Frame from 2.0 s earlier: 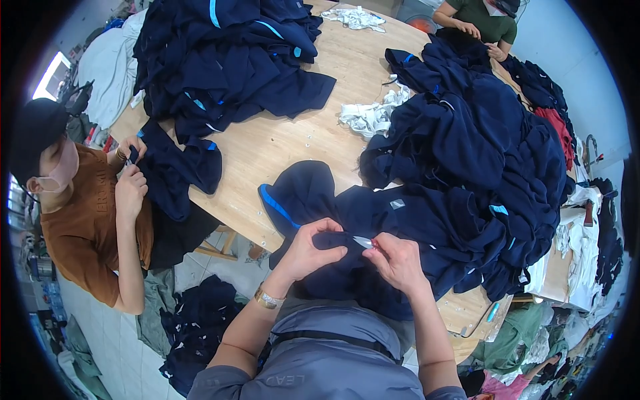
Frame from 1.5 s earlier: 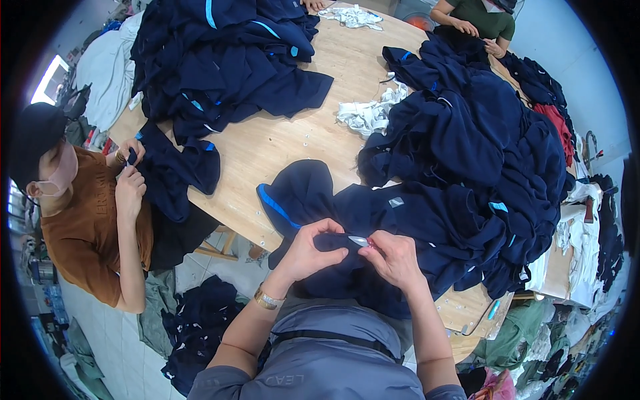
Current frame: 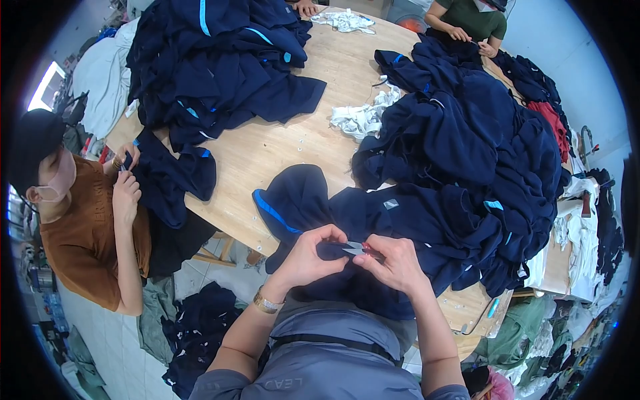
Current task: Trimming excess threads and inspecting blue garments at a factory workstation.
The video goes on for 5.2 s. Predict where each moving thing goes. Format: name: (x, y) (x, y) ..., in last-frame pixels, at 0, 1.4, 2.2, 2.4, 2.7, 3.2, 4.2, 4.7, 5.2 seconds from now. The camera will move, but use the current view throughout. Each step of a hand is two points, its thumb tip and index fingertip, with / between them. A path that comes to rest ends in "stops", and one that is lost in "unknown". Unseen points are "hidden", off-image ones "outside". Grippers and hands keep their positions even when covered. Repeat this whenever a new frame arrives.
navy garment with blue trim: (318, 225) (317, 225) (324, 230) (325, 229) (325, 227) (323, 227) (322, 224) (322, 224) (327, 239)
red-handled thread snips: (362, 250) (361, 249) (374, 225) (377, 225) (380, 241) (382, 244) (376, 245) (373, 249) (385, 228)
left hand: (347, 260)/(344, 247) (345, 257)/(341, 244) (351, 253)/(351, 235) (353, 253)/(355, 239) (354, 250)/(353, 235) (353, 249)/(350, 236) (354, 252)/(351, 241) (356, 256)/(355, 245) (338, 240)/(347, 226)
right hand: (354, 259)/(374, 256) (351, 259)/(370, 256) (359, 234)/(357, 240) (360, 232)/(357, 236) (364, 238)/(364, 230) (367, 246)/(369, 239) (368, 254)/(383, 251) (367, 260)/(383, 252) (366, 224)/(372, 212)

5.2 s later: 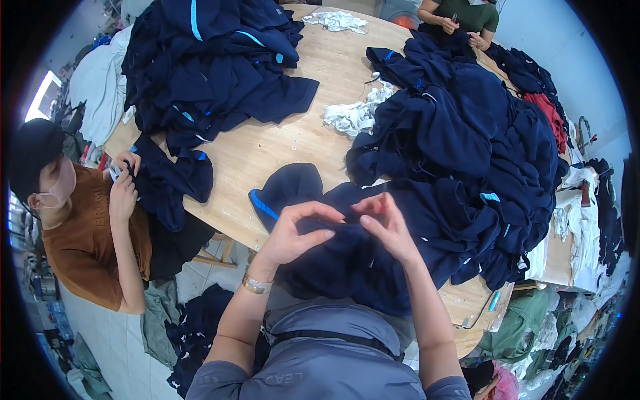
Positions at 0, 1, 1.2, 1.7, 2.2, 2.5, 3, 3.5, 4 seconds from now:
navy garment with blue trim: (322, 235) (311, 208) (325, 193) (320, 196) (315, 214) (317, 210) (327, 212) (321, 210) (326, 189)
red-handled thread snips: (380, 222) (404, 169) (389, 247) (371, 186) (389, 266) (395, 255) (405, 235) (423, 180) (382, 182)
left hand: (332, 235)/(341, 221) (346, 234)/(326, 202) (329, 232)/(334, 211) (320, 260)/(309, 252) (272, 265)/(270, 251) (325, 255)/(309, 232) (348, 234)/(343, 226) (289, 234)/(300, 227) (282, 237)/(268, 225)
right hand: (361, 219)/(367, 207) (345, 192)/(368, 189) (344, 257)/(368, 253) (354, 201)/(374, 193) (372, 257)/(386, 266) (375, 210)/(392, 222) (372, 226)/(387, 245) (394, 181)/(401, 186) (366, 187)/(380, 194)

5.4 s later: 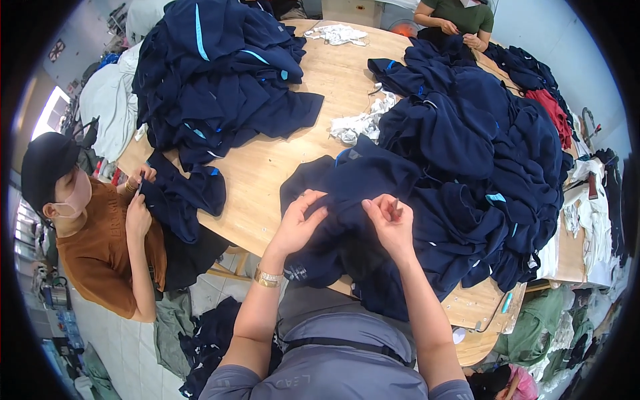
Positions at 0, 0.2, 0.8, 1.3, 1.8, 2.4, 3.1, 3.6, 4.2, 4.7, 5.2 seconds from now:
red-handled thread snips: (394, 208) (386, 235) (388, 229) (379, 245) (368, 259) (410, 220) (413, 220) (390, 230) (373, 242) (371, 240) (404, 204)
left hand: (326, 210)/(332, 202) (311, 203)/(324, 189) (305, 233)/(321, 217) (284, 252)/(278, 238) (326, 235)/(338, 244) (341, 220)/(354, 217) (334, 227)/(347, 222) (338, 229)/(346, 216) (333, 223)/(348, 221) (336, 226)/(352, 221) (330, 257)/(341, 259)
right hand: (365, 202)/(385, 220) (356, 219)/(379, 234) (367, 230)/(370, 235) (365, 256)/(384, 253) (358, 252)/(368, 253) (380, 218)/(396, 232) (384, 219)/(399, 235) (372, 226)/(381, 231) (361, 247)/(379, 249) (359, 246)/(378, 247) (386, 209)/(398, 212)

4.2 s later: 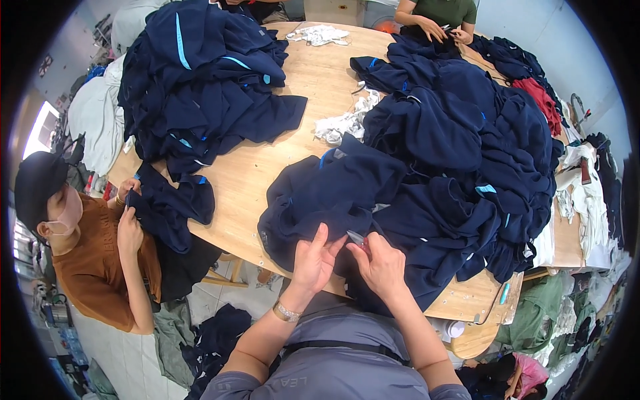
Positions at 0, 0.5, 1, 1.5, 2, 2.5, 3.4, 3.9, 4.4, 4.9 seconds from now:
navy garment with blue trim: (326, 199) (326, 198) (328, 203) (330, 204) (328, 208) (370, 192) (357, 230) (359, 234) (358, 241) (347, 279)
red-handled thread snips: (362, 241) (360, 240) (391, 201) (389, 191) (348, 208) (384, 191) (456, 219) (460, 240) (477, 249) (457, 278)
left hand: (320, 224)/(335, 222) (323, 227)/(339, 221) (321, 258)/(332, 260) (339, 259)/(334, 246) (309, 209)/(299, 206) (384, 179)/(367, 164) (318, 215)/(298, 189) (370, 243)/(360, 236) (386, 244)/(391, 243) (410, 323)/(401, 323)
right hand: (350, 247)/(369, 248) (347, 246)/(368, 246) (373, 206)/(386, 209) (368, 203)/(381, 203) (340, 228)/(361, 210) (353, 196)/(369, 193) (418, 226)/(440, 226) (422, 259)/(449, 251) (444, 246)/(461, 251) (424, 314)/(440, 291)

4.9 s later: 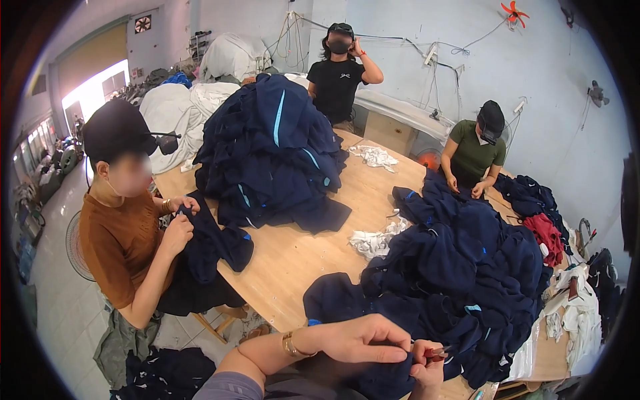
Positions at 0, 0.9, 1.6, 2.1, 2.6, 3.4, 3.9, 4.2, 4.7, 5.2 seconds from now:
navy garment with blue trim: (360, 335) (427, 292) (431, 251) (374, 314) (356, 343) (365, 340) (366, 340) (375, 341) stops
red-handled thread snips: (437, 354) (549, 256) (509, 300) (482, 322) (441, 361) (426, 348) (403, 331) (419, 333) (394, 341) (393, 337)
left hand: (402, 360)/(394, 365) (407, 213)/(387, 198) (406, 162)/(374, 149) (438, 223)/(440, 206) (334, 298)/(331, 294) (389, 295)/(380, 300) (378, 321)/(375, 317) (381, 312)/(372, 323) (381, 318)/(374, 323) (379, 322)/(377, 321)
right hand: (407, 374)/(422, 366) (518, 253)/(532, 267) (517, 245)/(526, 261) (462, 318)/(470, 332) (438, 351)/(438, 364) (403, 339)/(412, 352) (382, 324)/(392, 341) (402, 327)/(403, 339) (381, 338)/(397, 350) (380, 336)/(398, 345)

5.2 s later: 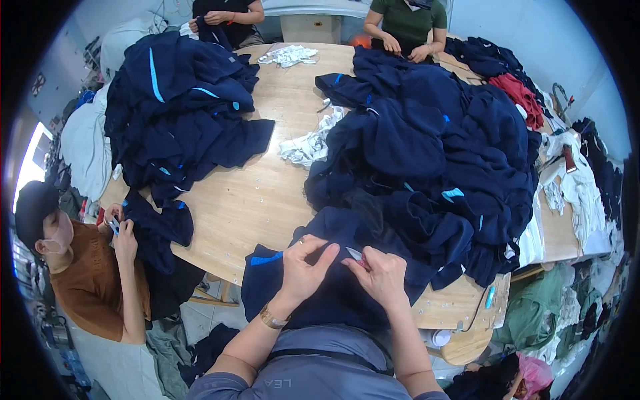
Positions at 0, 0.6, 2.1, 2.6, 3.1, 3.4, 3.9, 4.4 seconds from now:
navy garment with blue trim: (333, 275) (323, 265) (322, 271) (329, 272) (317, 239) (321, 278) (312, 279) (322, 276)
red-handled thread snips: (360, 259) (378, 250) (375, 256) (369, 257) (368, 253) (367, 251) (366, 247) hidden
left hand: (333, 248)/(331, 247) (226, 186)/(240, 168) (232, 178)/(244, 164) (236, 166)/(242, 162) (296, 397)/(337, 375) (361, 272)/(367, 259) (213, 287)/(213, 285) (258, 267)/(248, 269)
right hand: (343, 263)/(370, 267) (364, 245)/(378, 257) (360, 252)/(375, 261) (354, 254)/(371, 262) (353, 251)/(363, 252) (348, 257)/(362, 260) (352, 246)/(365, 248) (384, 262)/(380, 271)

